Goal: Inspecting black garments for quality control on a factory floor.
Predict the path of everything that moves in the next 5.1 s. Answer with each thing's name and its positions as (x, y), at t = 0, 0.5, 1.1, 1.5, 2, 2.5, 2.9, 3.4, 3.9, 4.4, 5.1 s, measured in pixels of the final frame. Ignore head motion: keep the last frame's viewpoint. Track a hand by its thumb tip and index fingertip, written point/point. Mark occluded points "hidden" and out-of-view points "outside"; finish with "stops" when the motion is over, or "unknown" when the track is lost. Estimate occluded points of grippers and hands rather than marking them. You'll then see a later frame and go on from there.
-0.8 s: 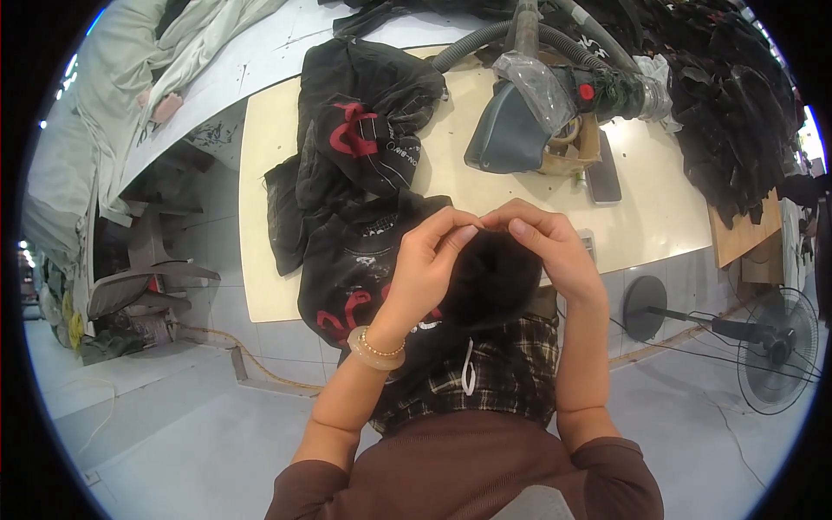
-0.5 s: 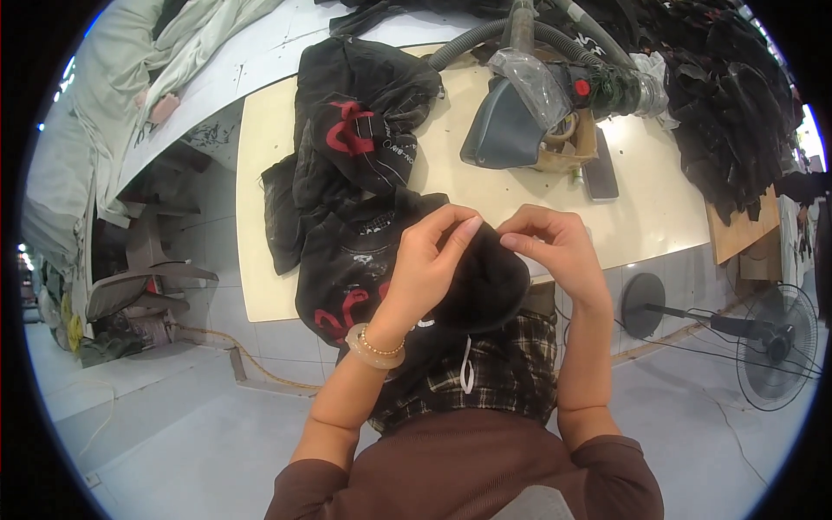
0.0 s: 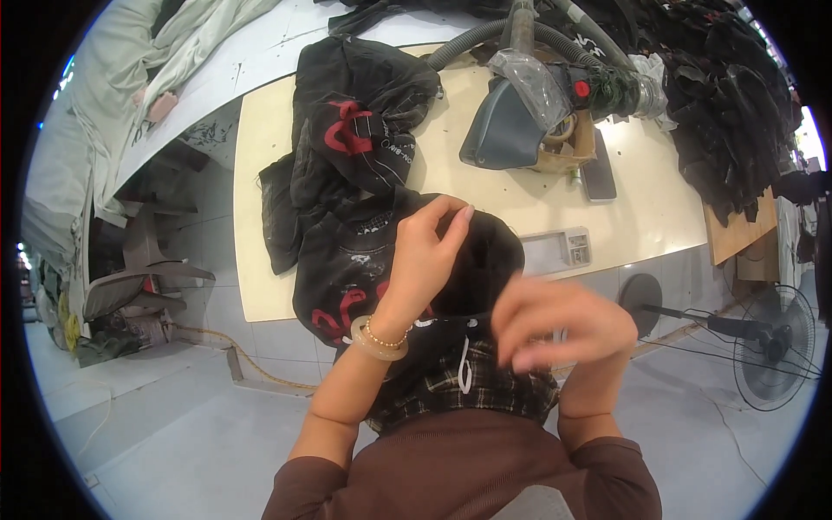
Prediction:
left hand: (468, 212)/(464, 212) (469, 210)/(469, 211) (463, 205)/(466, 207) (470, 204)/(471, 206) (466, 205)/(467, 207) (437, 166)/(440, 161) (460, 197)/(461, 178) (460, 190)/(456, 182) (461, 187)/(458, 177) (464, 184)/(462, 175) (470, 183)/(465, 174)
right hand: (521, 359)/(515, 348) (512, 226)/(507, 224) (529, 234)/(535, 233) (495, 244)/(501, 210) (493, 239)/(490, 220) (503, 190)/(473, 179) (504, 190)/(478, 176) (496, 204)/(490, 186) (496, 194)/(477, 184) (500, 190)/(481, 178) (505, 194)/(482, 180)

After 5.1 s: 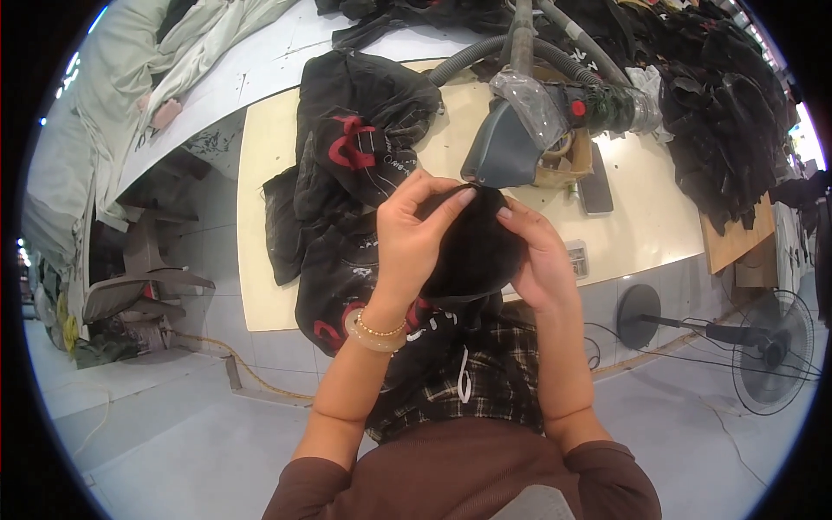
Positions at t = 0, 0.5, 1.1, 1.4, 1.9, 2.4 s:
left hand: (470, 199)/(465, 190) (460, 220)/(455, 208) (465, 193)/(455, 192) (471, 194)/(460, 192) (473, 201)/(458, 198) (487, 255)/(467, 233)
right hand: (504, 210)/(482, 195) (502, 223)/(493, 207) (503, 209)/(493, 194) (508, 210)/(498, 194) (509, 207)/(500, 193) (512, 243)/(515, 225)

